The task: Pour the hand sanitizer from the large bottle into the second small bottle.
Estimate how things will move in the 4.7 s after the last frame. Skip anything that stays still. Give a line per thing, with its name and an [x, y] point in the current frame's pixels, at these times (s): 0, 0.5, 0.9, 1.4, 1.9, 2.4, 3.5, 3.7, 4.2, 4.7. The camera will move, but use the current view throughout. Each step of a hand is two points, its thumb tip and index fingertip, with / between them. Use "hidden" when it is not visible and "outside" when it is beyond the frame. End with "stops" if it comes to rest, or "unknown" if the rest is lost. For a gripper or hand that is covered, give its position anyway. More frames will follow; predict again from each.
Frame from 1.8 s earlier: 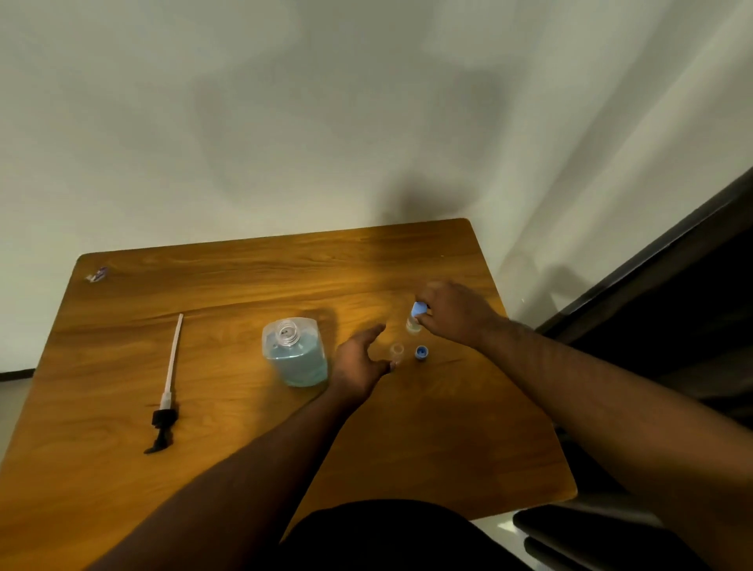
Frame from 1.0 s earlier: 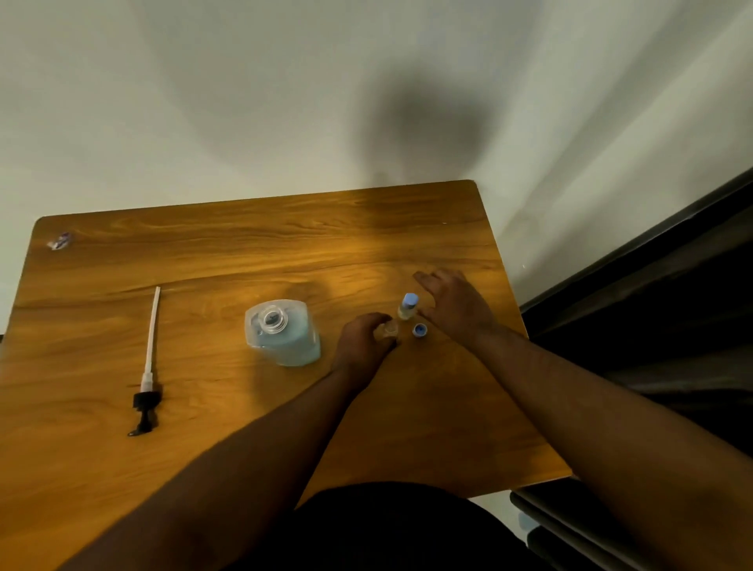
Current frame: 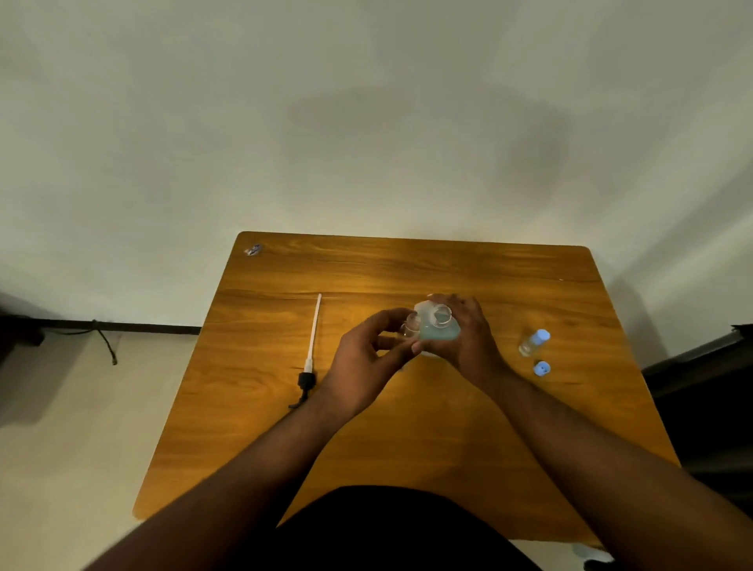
large clear sanitizer bottle: [437, 326] [483, 246] [519, 211] [545, 191] [543, 176] [554, 164] [553, 159] stops
small clear bottle: [409, 327] [449, 304] [495, 285] [513, 283] [513, 279] [516, 272] [514, 267] [513, 267] stops
left hand: [418, 342]/[411, 310] [456, 300]/[455, 263] [500, 283]/[505, 242] [517, 278]/[518, 235] [519, 271]/[523, 226] [523, 263]/[529, 217] [522, 259]/[527, 215] [520, 259]/[521, 216] [516, 256]/[514, 215] [516, 257]/[515, 216]
right hand: [417, 346]/[429, 297] [463, 280]/[472, 221] [498, 256]/[499, 199] [525, 245]/[520, 186] [527, 231]/[522, 172] [535, 217]/[527, 162] [534, 213]/[525, 158] stops

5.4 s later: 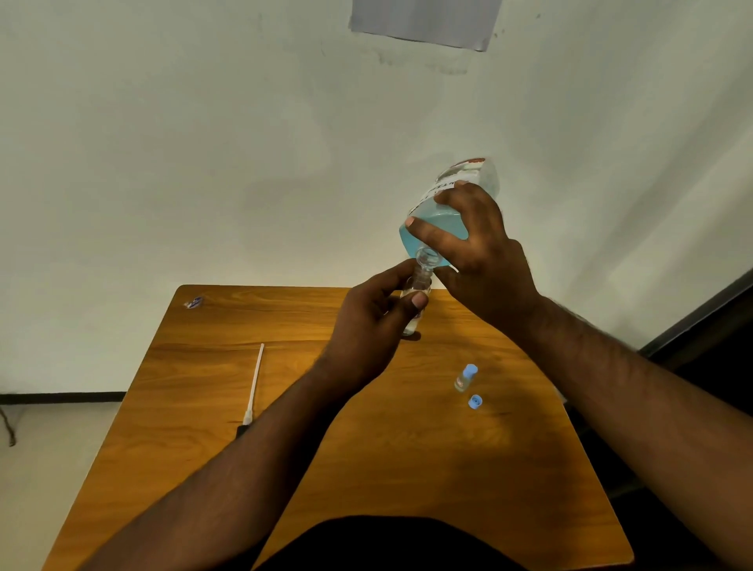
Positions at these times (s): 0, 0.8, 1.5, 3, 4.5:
large clear sanitizer bottle: [447, 212] [449, 205] [451, 203] [450, 214] [393, 387]
small clear bottle: [416, 299] [418, 293] [418, 292] [419, 294] [429, 386]
left hand: [421, 292]/[419, 257] [422, 287]/[420, 253] [423, 282]/[425, 250] [425, 288]/[425, 255] [436, 392]/[432, 374]
right hand: [437, 253]/[423, 214] [437, 246]/[423, 207] [439, 242]/[424, 203] [437, 252]/[429, 209] [447, 401]/[446, 381]

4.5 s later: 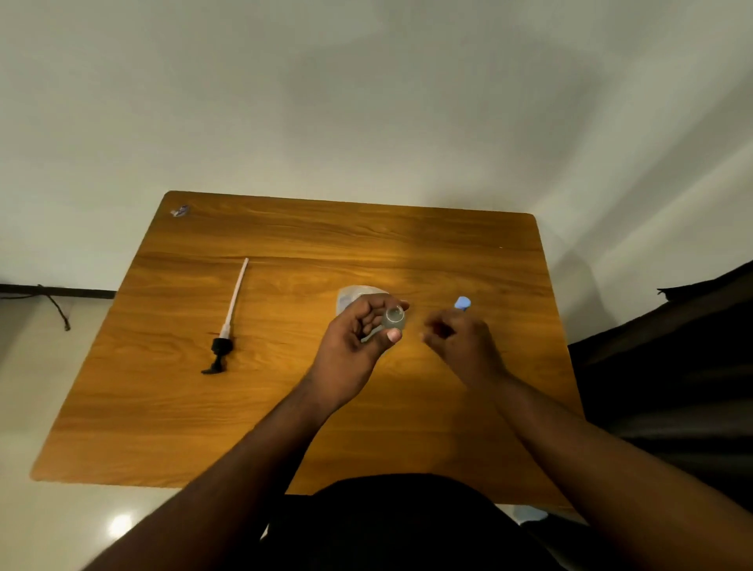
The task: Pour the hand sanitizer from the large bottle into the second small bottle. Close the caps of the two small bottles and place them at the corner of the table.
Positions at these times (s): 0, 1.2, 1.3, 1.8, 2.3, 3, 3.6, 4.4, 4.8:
small clear bottle: [389, 321] [455, 318] [459, 316] [454, 314] [453, 307] [459, 334] [469, 330] [458, 343] [458, 343]
small blue cap: hidden [513, 287] [506, 290] [479, 299] [468, 296] [477, 323] [476, 323] [465, 335] [465, 335]
left hand: [396, 329]/[395, 308] [464, 328]/[457, 284] [465, 327]/[456, 276] [467, 323]/[436, 243] [463, 317]/[430, 239] [477, 345]/[457, 271] [440, 371]/[431, 334] [356, 411]/[356, 384] [239, 417]/[232, 390]
right hand: [422, 337]/[424, 315] [498, 292]/[502, 274] [490, 301]/[497, 267] [455, 311]/[470, 301] [468, 269]/[519, 294] [472, 330]/[481, 325] [474, 325]/[477, 313] [403, 379]/[400, 364] [260, 366]/[254, 361]

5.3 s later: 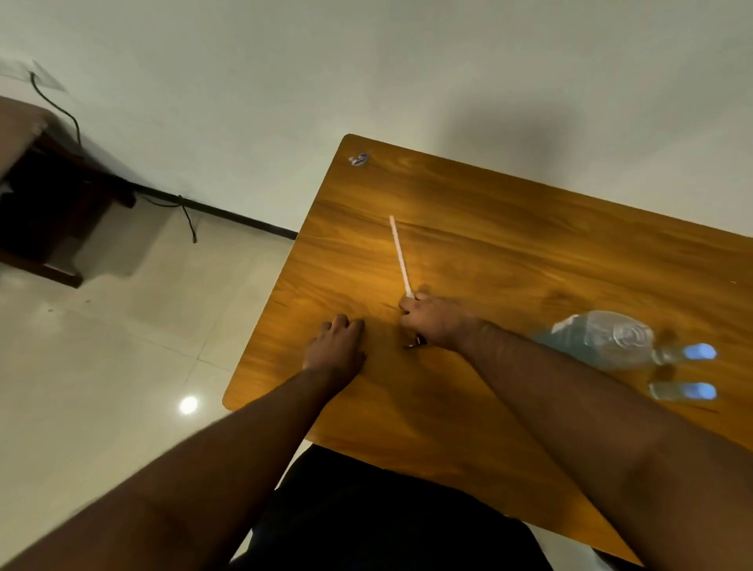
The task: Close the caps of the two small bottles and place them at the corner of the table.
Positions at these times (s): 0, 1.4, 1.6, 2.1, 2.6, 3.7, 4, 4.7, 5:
large clear sanitizer bottle: [598, 340] [602, 354] [601, 352] [597, 353] [600, 357] [584, 352] stops
black pump cap with white tube: [412, 304] [708, 316] [681, 317] [645, 327] [640, 332] [629, 328] [638, 330] [640, 324] [637, 324]
left hand: [365, 351]/[360, 319] [634, 363]/[633, 328] [631, 362]/[630, 327] [636, 358]/[630, 307] [642, 368]/[636, 311] [593, 367]/[611, 306] stops
right hand: [418, 321]/[409, 317] [732, 311]/[724, 282] [705, 309]/[698, 283] [653, 347]/[643, 327] [633, 358]/[657, 306] [618, 351]/[648, 302] [616, 349]/[659, 307] [611, 335]/[645, 309] [628, 345]/[637, 311]

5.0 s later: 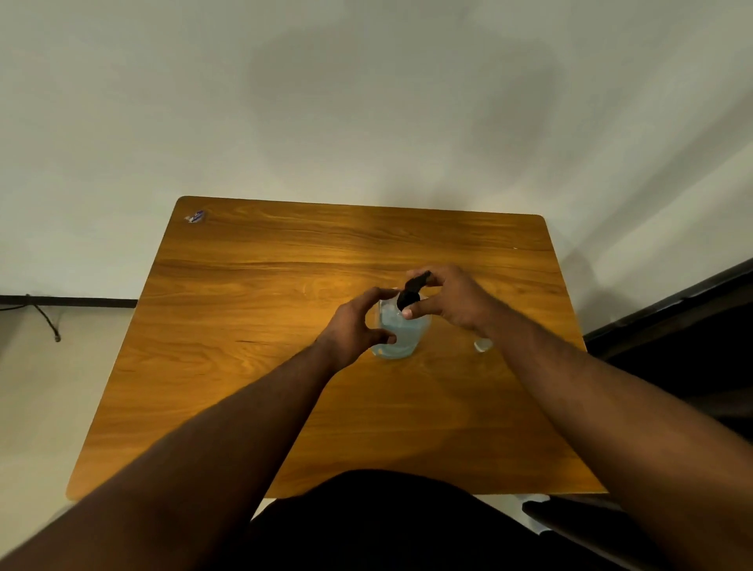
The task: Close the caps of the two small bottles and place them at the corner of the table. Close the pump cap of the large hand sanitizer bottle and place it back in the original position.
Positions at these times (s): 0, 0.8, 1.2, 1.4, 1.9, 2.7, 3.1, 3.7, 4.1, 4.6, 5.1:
large clear sanitizer bottle: [400, 327] [400, 326] [397, 328] [400, 327] [400, 326] [361, 268] [253, 206] [225, 195] [219, 199] stops
black pump cap with white tube: [409, 295] [411, 298] [408, 297] [411, 299] [409, 302] [366, 238] [235, 162] [202, 153] [196, 152] stops
left hand: [395, 339]/[395, 289] [394, 344]/[393, 291] [394, 341]/[388, 294] [394, 343]/[386, 294] [388, 345]/[389, 298] [355, 286]/[339, 242] [223, 252]/[207, 219] [203, 259]/[197, 235] [268, 281]/[267, 258] [456, 311]/[443, 285] [491, 318]/[483, 296]
right hand: [400, 312]/[403, 285] [397, 315]/[409, 304] [390, 301]/[407, 306] [387, 306]/[410, 298] [380, 339]/[400, 290] [350, 284]/[365, 227] [221, 203]/[244, 158] [198, 196]/[216, 148] [312, 239]/[310, 198] [498, 276]/[492, 256] [482, 355]/[485, 327]

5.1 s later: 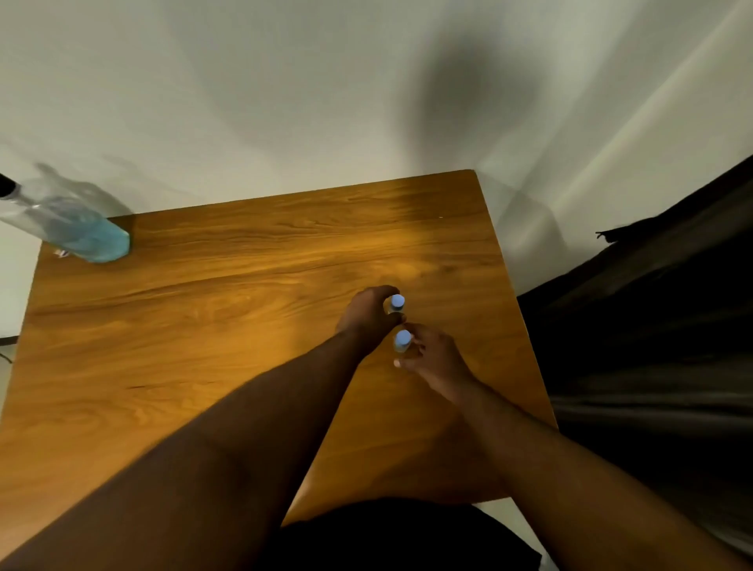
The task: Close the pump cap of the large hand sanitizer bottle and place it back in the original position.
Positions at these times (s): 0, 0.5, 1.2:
small clear bottle: [397, 306] [403, 236] [432, 172]
small clear bottle: [402, 343] [442, 274] [457, 171]
small blue cap: [404, 338] [444, 270] [458, 165]
left hand: [403, 315]/[396, 289] [410, 247]/[405, 230] [435, 182]/[432, 167]
right hand: [394, 363]/[400, 325] [428, 285]/[435, 268] [446, 187]/[454, 177]

